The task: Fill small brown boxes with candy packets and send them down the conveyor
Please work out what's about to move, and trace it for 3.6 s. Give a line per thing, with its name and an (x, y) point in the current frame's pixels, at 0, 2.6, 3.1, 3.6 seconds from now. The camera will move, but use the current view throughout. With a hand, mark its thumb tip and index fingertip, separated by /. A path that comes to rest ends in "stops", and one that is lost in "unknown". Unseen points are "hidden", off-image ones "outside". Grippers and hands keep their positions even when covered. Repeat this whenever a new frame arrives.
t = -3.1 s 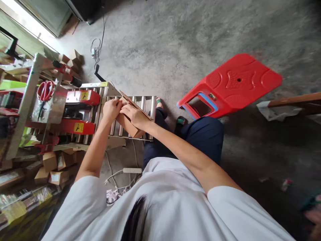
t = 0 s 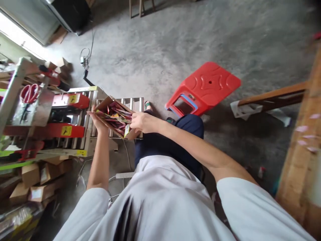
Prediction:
small brown candy box: hidden outside (187, 108) (114, 117)
right hand: (133, 130)/(134, 130) outside (192, 140)/(197, 142) (130, 127)/(128, 128)

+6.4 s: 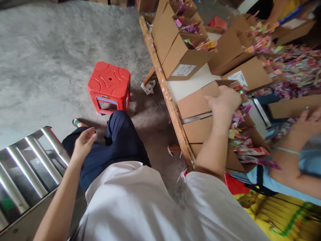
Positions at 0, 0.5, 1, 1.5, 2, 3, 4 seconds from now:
small brown candy box: (206, 104) (113, 120) hidden hidden hidden hidden outside
right hand: (205, 98)/(210, 97) (128, 156)/(128, 166) (29, 194)/(29, 201) (10, 207)/outside (13, 219)/outside (20, 208)/outside (55, 152)/(58, 147)

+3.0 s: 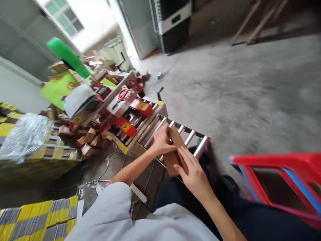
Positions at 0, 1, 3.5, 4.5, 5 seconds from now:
small brown candy box: hidden hidden (177, 146) (170, 149) (165, 146)
left hand: (174, 147)/(167, 123) (186, 172)/(189, 149) (157, 133)/(162, 134) (154, 140)/(160, 142) (156, 139)/(162, 140)
right hand: (173, 162)/(175, 146) (215, 164)/(212, 156) (198, 168)/(194, 178) (162, 149)/(158, 143) (168, 153)/(171, 138)

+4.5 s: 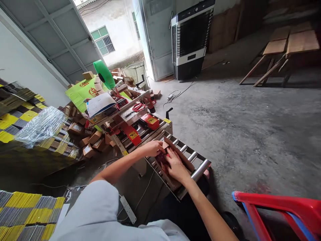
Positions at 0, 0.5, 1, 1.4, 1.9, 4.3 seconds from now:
left hand: (160, 151)/(165, 154) (161, 151)/(167, 153) (177, 159)/(176, 142) (176, 154)/(173, 137) (176, 155)/(177, 149) (227, 196)/(229, 175)
right hand: (165, 161)/(163, 155) (170, 165)/(176, 152) (180, 167)/(177, 155) (175, 170)/(178, 156) (176, 169)/(180, 156) unknown

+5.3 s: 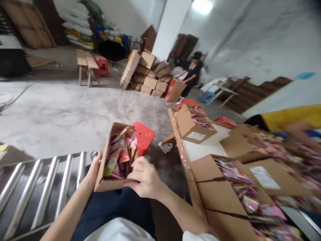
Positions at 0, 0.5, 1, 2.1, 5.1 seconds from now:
small brown candy box: (118, 156) (42, 186) (53, 186) (50, 184) hidden
right hand: (123, 181)/(128, 181) (72, 188)/(74, 193) (39, 202)/(33, 187) (47, 209)/(52, 180) outside

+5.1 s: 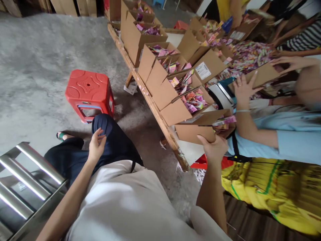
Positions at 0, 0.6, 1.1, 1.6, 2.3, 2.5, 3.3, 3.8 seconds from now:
small brown candy box: (203, 129) (218, 148) (14, 178) outside outside outside outside outside
left hand: (106, 137)/(101, 128) (165, 131)/(179, 142) unknown
right hand: (199, 134)/(206, 131) (227, 190)/(222, 185) (47, 182)/(49, 188) (14, 204)/(5, 209) outside outside outside outside

